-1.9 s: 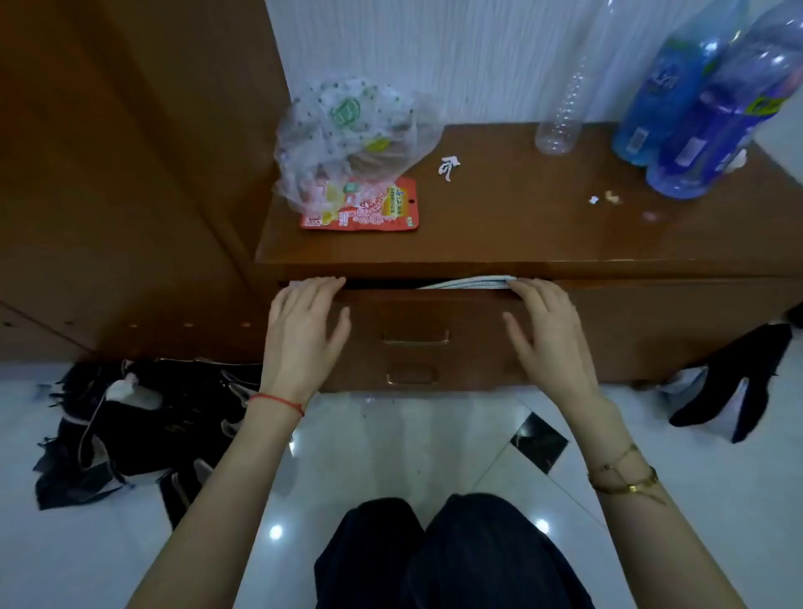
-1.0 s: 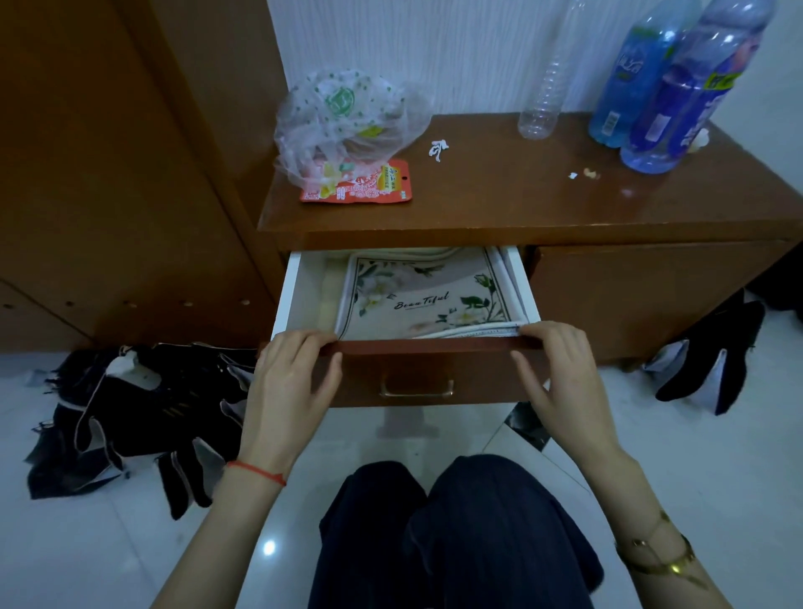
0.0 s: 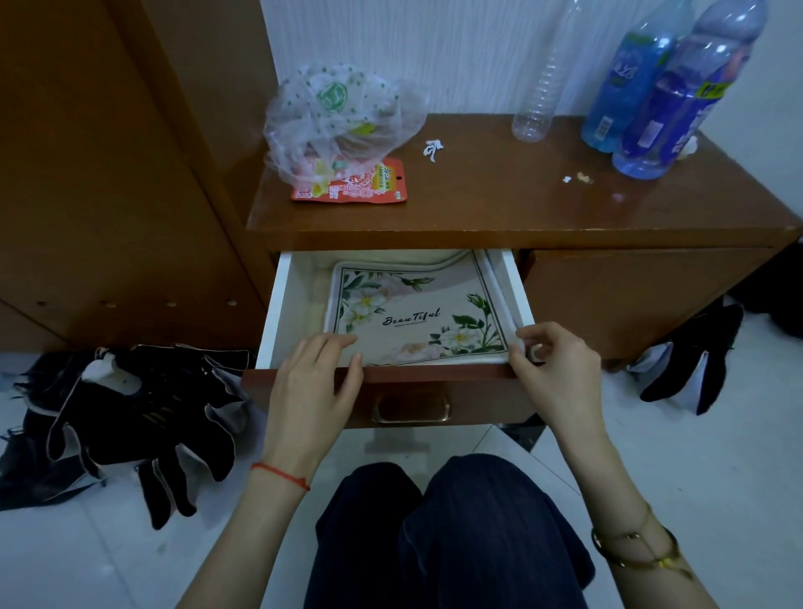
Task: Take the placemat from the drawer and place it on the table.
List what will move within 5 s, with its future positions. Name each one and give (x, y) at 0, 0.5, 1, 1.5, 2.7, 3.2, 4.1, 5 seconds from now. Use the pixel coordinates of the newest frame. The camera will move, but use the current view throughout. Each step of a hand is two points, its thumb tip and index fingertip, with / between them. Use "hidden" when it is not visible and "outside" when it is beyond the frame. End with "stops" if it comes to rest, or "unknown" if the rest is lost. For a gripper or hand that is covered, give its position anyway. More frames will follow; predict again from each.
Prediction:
brown wooden drawer with white interior: (404, 373) (334, 340) (334, 340) (334, 340) (334, 340) (334, 340) (334, 340) hidden
white floral 'Beautiful' placemat: (418, 311) (412, 294) (436, 268) (500, 124) hidden hidden hidden hidden
left hand: (356, 357)/(354, 342) (346, 345)/(343, 328) (315, 343)/(303, 353) (282, 318)/(254, 273) unknown
right hand: (520, 346)/(519, 336) (490, 324)/(489, 322) (572, 328)/(552, 314) (749, 268)/(698, 239) unknown

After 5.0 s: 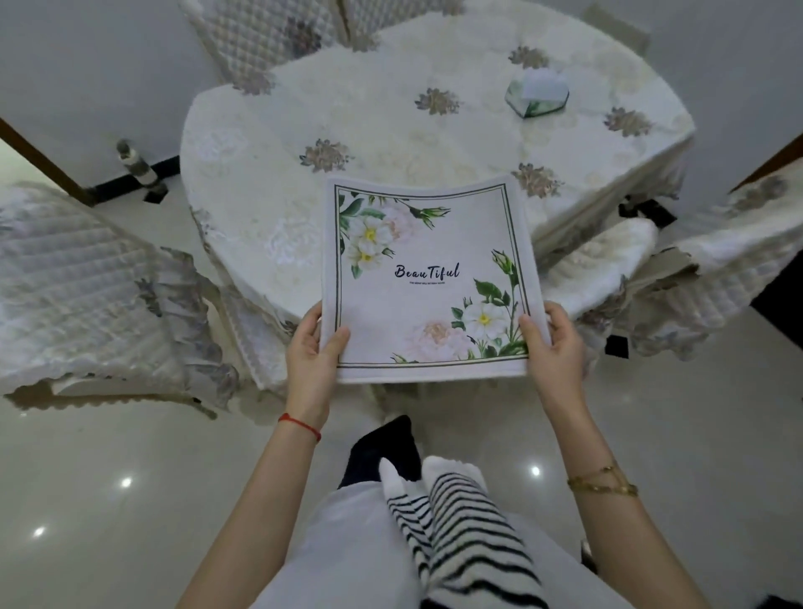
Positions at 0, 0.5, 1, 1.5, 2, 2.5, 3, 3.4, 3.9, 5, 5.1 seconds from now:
white floral 'Beautiful' placemat: (429, 276) (409, 199) (412, 204) (418, 207) stops
left hand: (346, 331)/(335, 303) (361, 237)/(347, 221) (393, 239)/(375, 235) (401, 244)/(376, 237) (384, 232)/(362, 228) (389, 182)/(377, 167) (384, 185)/(364, 169) (411, 199)/(392, 179) (405, 222)/(380, 206) (416, 256)/(400, 252) (416, 250)/(401, 248)
right hand: (525, 317)/(523, 306) (483, 197)/(482, 193) (476, 184)/(476, 185) (485, 192)/(485, 179) (489, 185)/(489, 173) (401, 171)/(392, 153) (421, 168)/(421, 145) (421, 182)/(413, 160) (460, 188)/(459, 166) (485, 214)/(483, 199) (488, 214)/(484, 200)

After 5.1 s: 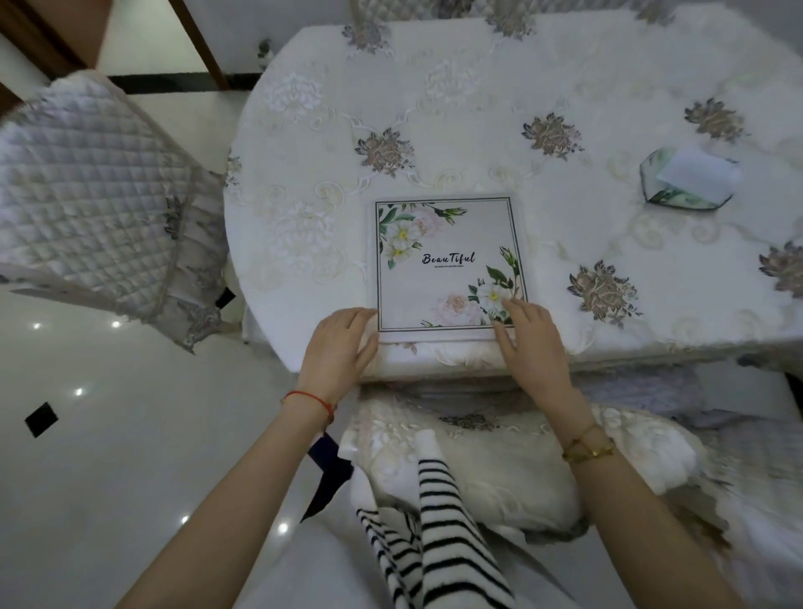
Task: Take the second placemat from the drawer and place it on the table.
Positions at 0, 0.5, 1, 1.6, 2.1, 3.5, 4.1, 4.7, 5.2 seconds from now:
left hand: (375, 332)/(371, 314) (336, 350)/(345, 333) (315, 419)/(335, 409) outside outside unknown
right hand: (499, 324)/(508, 303) (519, 395)/(530, 373) outside outside outside outside outside outside outside

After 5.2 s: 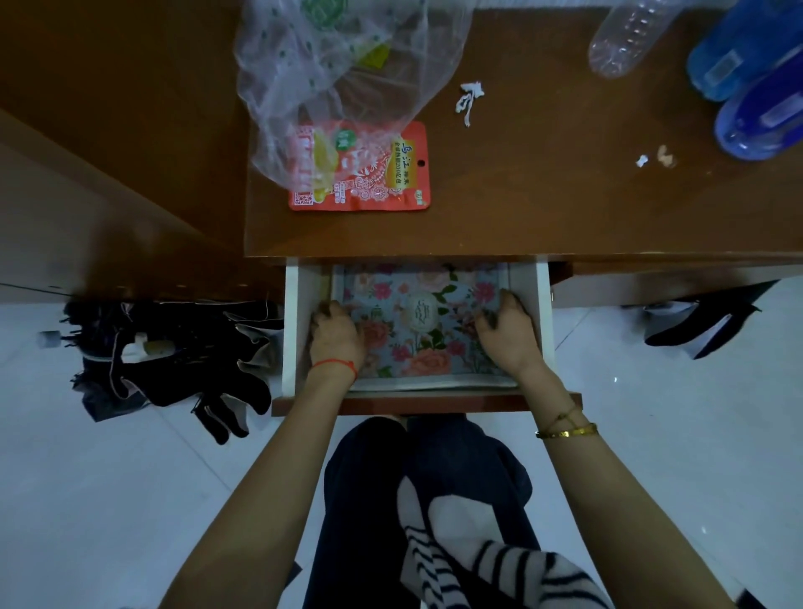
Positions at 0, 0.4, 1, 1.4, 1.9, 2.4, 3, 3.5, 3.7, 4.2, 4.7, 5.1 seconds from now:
blue placemat with pink roses: (422, 319) (414, 325) (414, 422) (373, 575) hidden hidden hidden hidden hidden hidden hidden hidden
left hand: (359, 326)/(330, 309) (341, 330)/(316, 302) (292, 453)/(273, 400) (226, 588)/(192, 474) unknown
right hand: (479, 316)/(492, 299) (490, 351)/(504, 331) (535, 456)/(536, 460) (551, 560)/(553, 566) outside unknown

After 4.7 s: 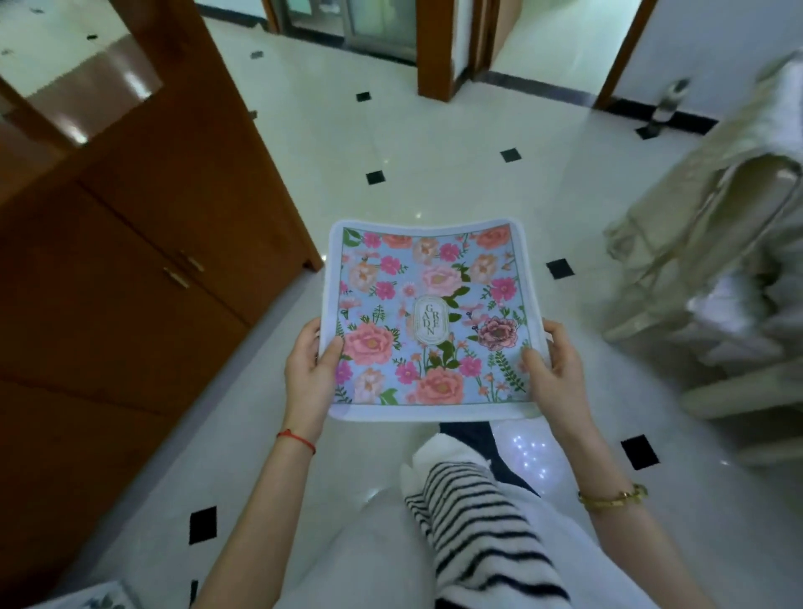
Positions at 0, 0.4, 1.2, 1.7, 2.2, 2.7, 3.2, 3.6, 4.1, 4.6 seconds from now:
blue placemat with pink roses: (430, 320) (536, 184) (740, 27) outside outside outside outside outside outside outside
left hand: (341, 340)/(338, 319) (462, 173)/(463, 159) outside outside outside outside outside outside outside outside
right hand: (526, 350)/(526, 331) (622, 207)/(628, 188) outside outside outside outside outside outside outside outside

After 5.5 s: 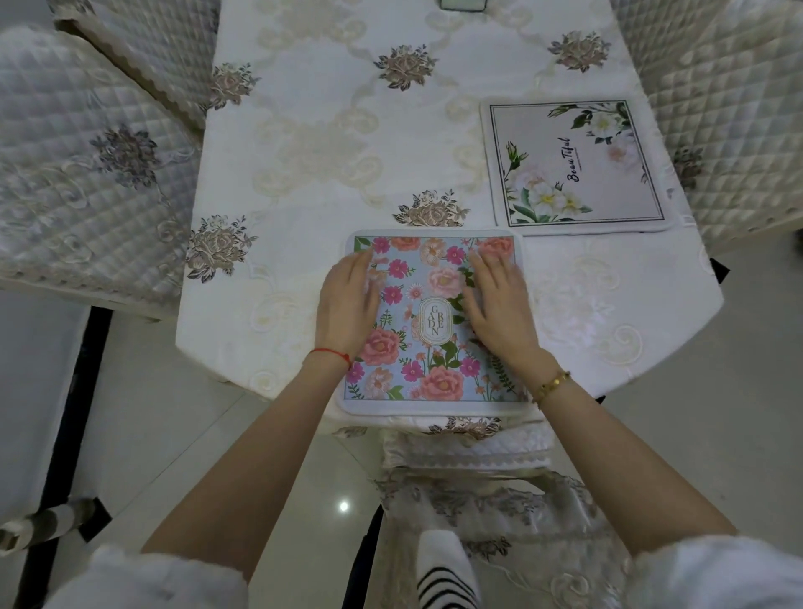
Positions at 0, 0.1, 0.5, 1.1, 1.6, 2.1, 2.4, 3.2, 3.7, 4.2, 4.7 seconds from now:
left hand: (372, 279)/(366, 250) (389, 265)/(385, 233) (404, 264)/(394, 230) (401, 296)/(390, 258) (379, 312)/(358, 277) (391, 365)/(371, 326) (375, 376)/(349, 337) (382, 388)/(361, 347) (410, 280)/(396, 240) (398, 284)/(366, 242) (410, 279)/(390, 236)
right hand: (468, 287)/(475, 257) (442, 272)/(449, 239) (426, 267)/(434, 231) (451, 294)/(465, 254) (496, 303)/(514, 268) (470, 360)/(487, 318) (507, 366)/(529, 328) (491, 380)/(517, 338) (415, 283)/(424, 245) (455, 284)/(484, 241) (443, 274)/(463, 231)

